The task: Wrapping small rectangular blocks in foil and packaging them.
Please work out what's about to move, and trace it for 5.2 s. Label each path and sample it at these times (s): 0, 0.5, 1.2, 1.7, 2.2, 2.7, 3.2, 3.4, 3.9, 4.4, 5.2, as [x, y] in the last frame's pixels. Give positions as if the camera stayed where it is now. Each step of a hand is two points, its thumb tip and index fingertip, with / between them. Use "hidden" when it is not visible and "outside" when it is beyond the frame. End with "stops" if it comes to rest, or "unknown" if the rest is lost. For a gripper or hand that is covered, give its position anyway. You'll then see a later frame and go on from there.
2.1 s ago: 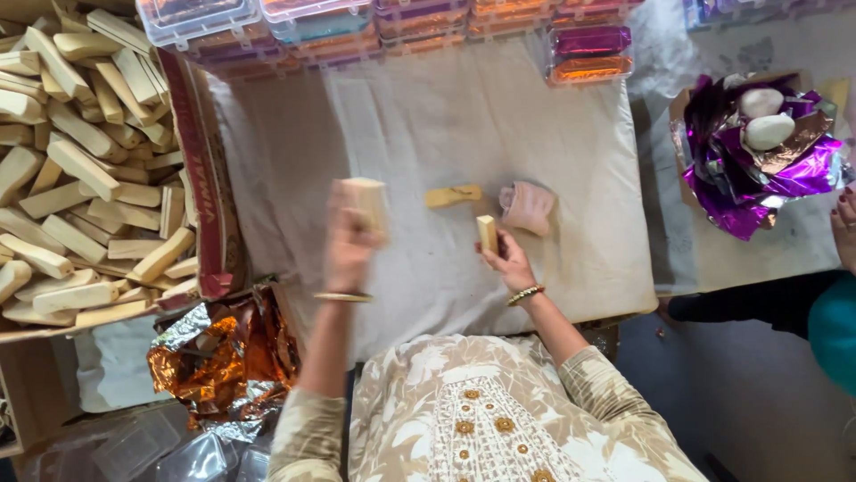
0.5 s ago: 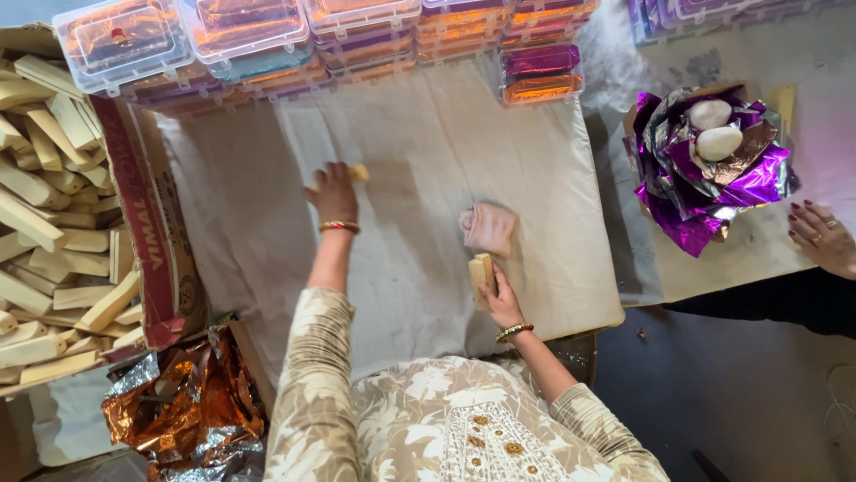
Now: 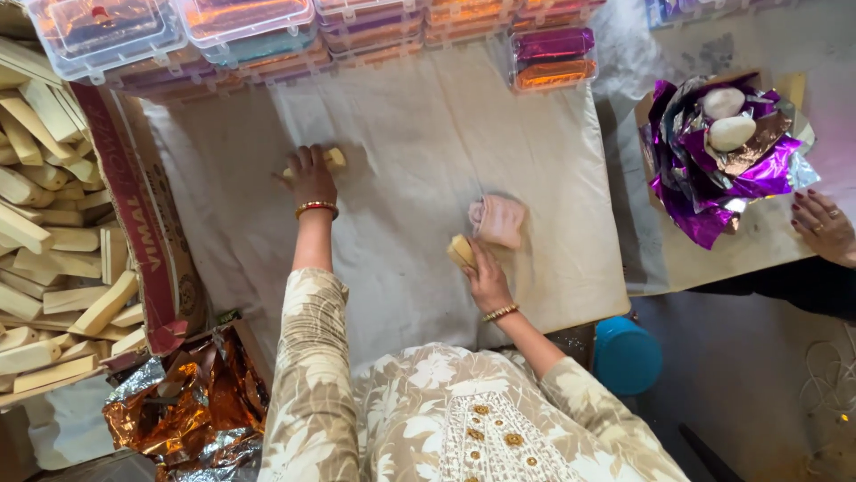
pale rectangular wooden block: [464, 250] [429, 236] [422, 238] [448, 228] [450, 247] [459, 266] [428, 241] [419, 237] [444, 240] [423, 221] [461, 235]
pale rectangular wooden block: [456, 254] [410, 256] [398, 269] [413, 273] stops
irregular yellowish wood piece: [314, 165] [311, 198] stops
pink cloth: [498, 220] [498, 220] [484, 226] [485, 249] [487, 250] [469, 253] [450, 261] [438, 273] [450, 228] [446, 253] [467, 216]
left hand: [320, 173]/[314, 150] [427, 264]/[409, 234] [432, 264]/[431, 243] [441, 253]/[445, 234] [447, 269]/[437, 239] [463, 269]/[455, 262] [437, 246]/[433, 234] [413, 240]/[415, 232] [442, 241]/[441, 231] [425, 233]/[417, 219] [454, 240]/[457, 224]
right hand: [465, 268]/[472, 236] [448, 237]/[450, 214] [486, 241]/[469, 214] [479, 269]/[468, 239] [491, 262]/[472, 241] [468, 261]/[470, 242] [449, 271]/[449, 253] [448, 280]/[434, 260] [454, 235]/[445, 212] [451, 260]/[444, 234] [462, 226]/[466, 206]

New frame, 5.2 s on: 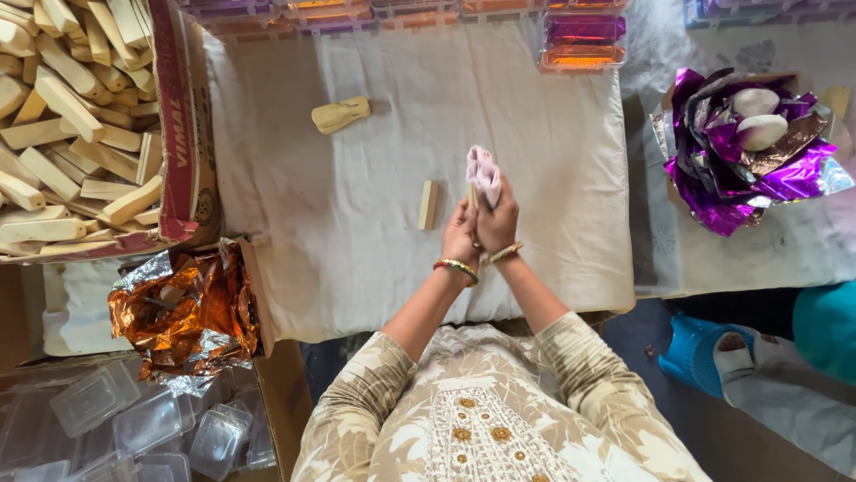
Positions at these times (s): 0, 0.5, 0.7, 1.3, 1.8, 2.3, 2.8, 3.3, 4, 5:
pale rectangular wooden block: [473, 201] [437, 193] [454, 203] [458, 190] [427, 190] [467, 223] [437, 194] [459, 188] [446, 170] hidden
pale rectangular wooden block: [428, 205] [428, 205] [428, 205] [428, 205] [428, 205] [428, 205] [428, 205] [428, 205] [428, 205] [448, 178]
pink cloth: [483, 175] [458, 206] [472, 186] [482, 186] [454, 211] [484, 188] [454, 213] [483, 198] [473, 186] [472, 190]
left hand: [466, 204]/[471, 190] [440, 190]/[427, 176] [457, 201]/[448, 184] [461, 197]/[451, 173] [433, 191]/[407, 164] [478, 231]/[458, 184] [440, 199]/[423, 170] [448, 186]/[449, 169] [449, 179]/[449, 167] [458, 188]/[449, 167]
right hand: [476, 187]/[483, 168] [451, 214]/[451, 198] [466, 195]/[470, 178] [470, 199]/[473, 186] [444, 223]/[446, 201] [467, 196]/[478, 176] [445, 220]/[452, 190] [468, 211]/[473, 191] [457, 199]/[460, 181] [458, 200]/[461, 189]

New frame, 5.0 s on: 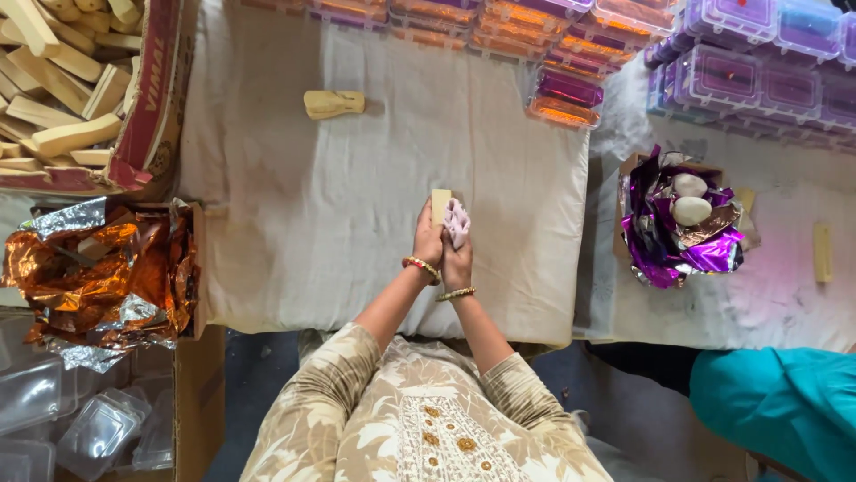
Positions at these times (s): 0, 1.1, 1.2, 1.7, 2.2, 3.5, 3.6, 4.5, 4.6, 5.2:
pale rectangular wooden block: [440, 206] [437, 224] [432, 214] [445, 230] [458, 246] [468, 226] [483, 242] [454, 225] [442, 224] [425, 229]
pink cloth: [457, 222] [470, 241] [451, 247] [489, 228] [483, 243] [468, 243] [498, 230] [473, 247] [460, 261] [467, 263]
left hand: [445, 217]/[439, 195] [448, 221]/[427, 179] [444, 219]/[426, 188] [453, 247]/[454, 215] [460, 251]/[456, 227] [457, 238]/[451, 202] [470, 254]/[471, 227] [446, 222]/[445, 191] [431, 217]/[432, 189] [431, 226]/[417, 204]
right hand: [442, 229]/[447, 218] [458, 257]/[461, 238] [444, 260]/[451, 226] [482, 231]/[493, 207] [472, 242]/[494, 217] [452, 257]/[447, 239] [481, 240]/[478, 220] [464, 260]/[462, 244] [453, 274]/[455, 253] [461, 275]/[471, 243]

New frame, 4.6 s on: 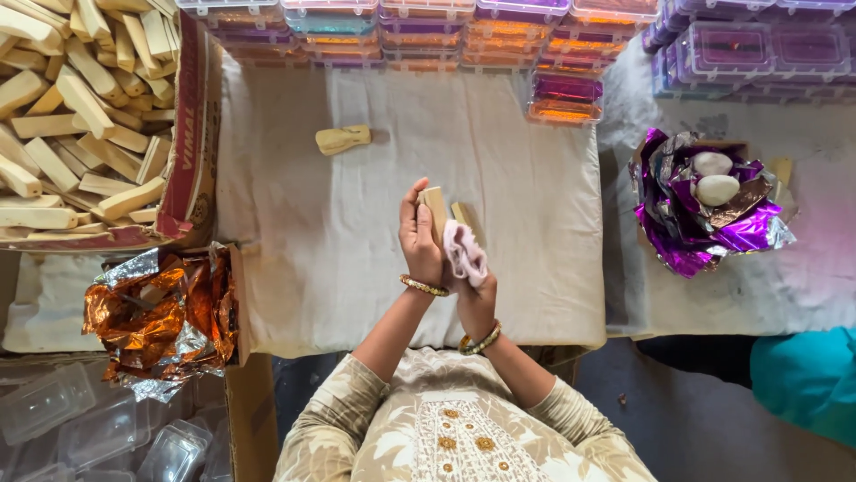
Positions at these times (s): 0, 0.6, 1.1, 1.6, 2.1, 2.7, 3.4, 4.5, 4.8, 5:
pale rectangular wooden block: [433, 212] [415, 215] [462, 223] [420, 201] [429, 199] [426, 227] [380, 217] [385, 225] [352, 269] [296, 316]
pink cloth: [464, 252] [469, 252] [508, 204] [439, 256] [452, 235] [459, 221] [414, 252] [476, 206] [458, 212] [458, 212]
left hand: [425, 207]/[424, 183] [423, 213]/[409, 195] [454, 224]/[435, 213] [415, 208]/[407, 181] [428, 208]/[416, 176] [438, 218]/[422, 189] [364, 198]/[366, 188] [377, 211]/[377, 198] [353, 255]/[342, 242] [292, 303]/[293, 294]
right hand: [459, 265]/[458, 245] [463, 262]/[472, 233] [496, 211]/[505, 193] [437, 260]/[432, 243] [449, 241]/[452, 218] [443, 233]/[442, 225] [404, 266]/[406, 256] [470, 225]/[487, 189] [499, 279]/[516, 253] [559, 298]/[581, 280]

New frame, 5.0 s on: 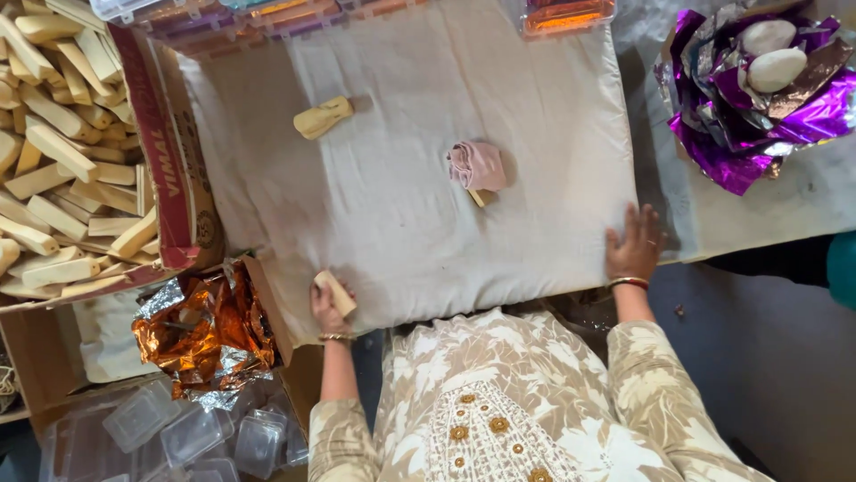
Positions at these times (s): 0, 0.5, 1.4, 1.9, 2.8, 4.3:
pale rectangular wooden block: [479, 195] [452, 206] [413, 221] [449, 201] [392, 228] [409, 211]
pale rectangular wooden block: [334, 293] [385, 255] [405, 218] [416, 203] [421, 221] [426, 209]
pink cloth: [476, 165] [465, 171] [518, 157] stops
left hand: [327, 282]/[326, 272] [370, 246]/[373, 233] [398, 222]/[384, 203] [410, 214]/[402, 206] [424, 225]/[421, 223] [415, 214]/[406, 197]
right hand: [606, 227]/[630, 202] [467, 196]/[483, 153] [451, 220]/[443, 193] [469, 198]/[477, 178] [434, 231]/[422, 202] [444, 213]/[438, 189]

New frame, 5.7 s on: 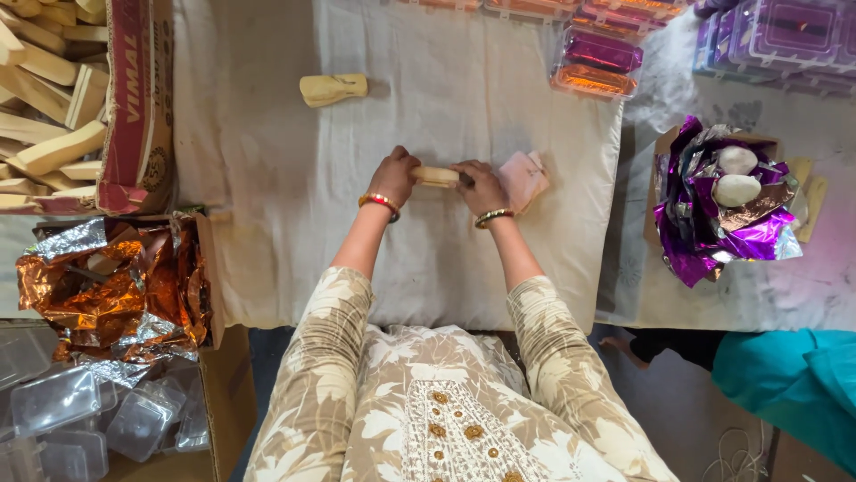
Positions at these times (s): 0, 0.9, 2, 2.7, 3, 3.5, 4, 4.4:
orange and silver foil sheet: hidden hidden hidden [99, 276] [70, 270] [7, 205] [379, 212] [392, 225]
left hand: [418, 178]/[419, 165] [426, 163]/[422, 156] [221, 257]/[230, 262] [93, 260]/[73, 246] [71, 252]/[36, 246] outside [377, 251]/[389, 244] [368, 253]/[378, 253]
right hand: [450, 185]/[450, 166] [454, 164]/[458, 159] [446, 224]/[444, 216] [450, 224]/[448, 218] [449, 222]/[448, 219] [453, 223]/[452, 219] [436, 228]/[439, 207] [424, 253]/[434, 224]

